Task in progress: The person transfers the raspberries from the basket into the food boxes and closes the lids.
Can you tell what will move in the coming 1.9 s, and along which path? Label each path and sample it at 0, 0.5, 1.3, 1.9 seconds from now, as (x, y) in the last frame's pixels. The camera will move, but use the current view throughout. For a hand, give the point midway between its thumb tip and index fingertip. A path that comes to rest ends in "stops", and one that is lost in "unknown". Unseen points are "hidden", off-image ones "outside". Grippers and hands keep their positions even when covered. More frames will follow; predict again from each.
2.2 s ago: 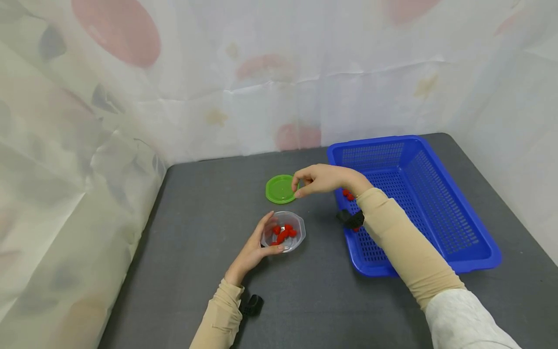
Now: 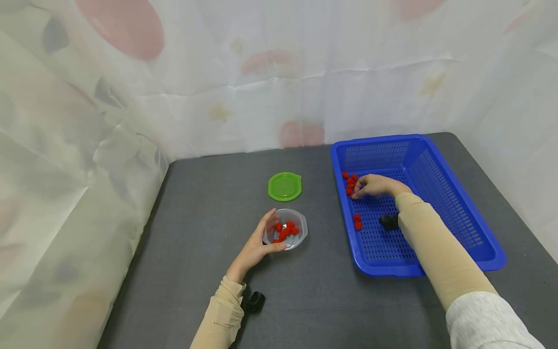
red raspberry: (353, 196) (353, 196) (356, 184) (342, 177)
right hand: (350, 197) (350, 197) (351, 186) (339, 178)

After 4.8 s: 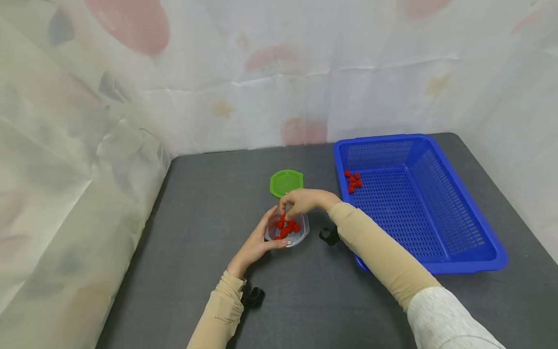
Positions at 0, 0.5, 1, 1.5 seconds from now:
right hand: (277, 219) (276, 219) (274, 215) (288, 197)

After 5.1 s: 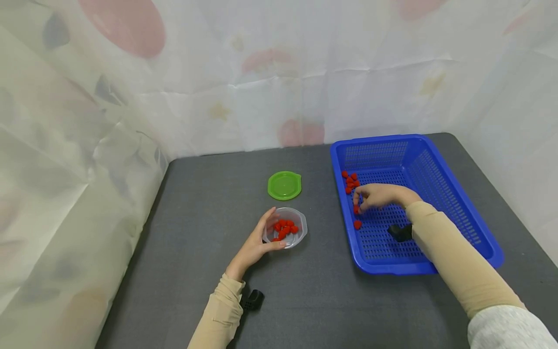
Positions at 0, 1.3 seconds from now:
red raspberry: (357, 209) (337, 190)
right hand: (353, 210) (334, 191)

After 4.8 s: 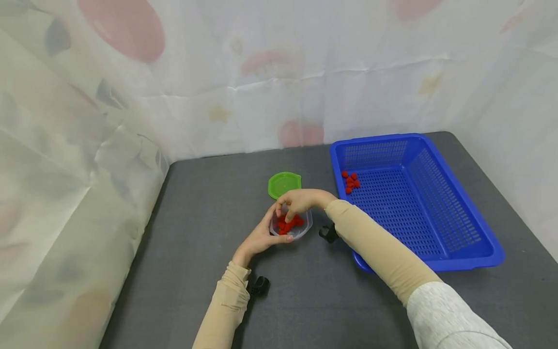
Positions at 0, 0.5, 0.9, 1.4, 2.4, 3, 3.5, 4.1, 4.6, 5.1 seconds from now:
red raspberry: hidden hidden hidden (357, 224) (357, 224) (358, 224) (360, 223) (361, 205) (348, 196) (317, 197)
right hand: (276, 220) (277, 214) (289, 201) (321, 191) (355, 210) (356, 223) (358, 223) (359, 207) (347, 198) (315, 197)

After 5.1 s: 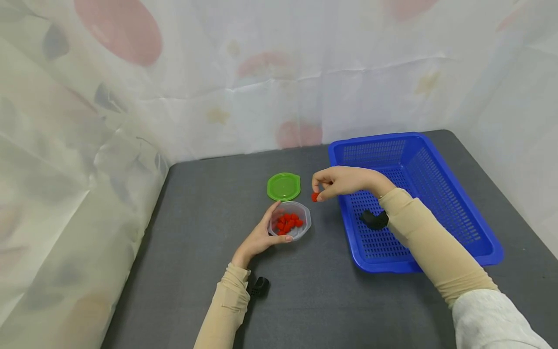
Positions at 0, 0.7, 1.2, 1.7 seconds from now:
red raspberry: (315, 197) (288, 207) (285, 215) (284, 219)
right hand: (313, 197) (284, 208) (281, 216) (275, 213)

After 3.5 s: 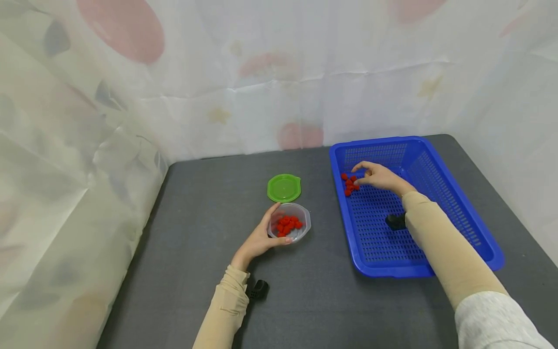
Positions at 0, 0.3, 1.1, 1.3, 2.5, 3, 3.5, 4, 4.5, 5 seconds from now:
red raspberry: (356, 187) (356, 187) (356, 187) (356, 187) (352, 175) (330, 177) (309, 184) (296, 193) (281, 203) (279, 216)
right hand: (349, 179) (351, 184) (353, 188) (352, 189) (347, 177) (325, 179) (304, 186) (291, 195) (277, 205) (274, 218)

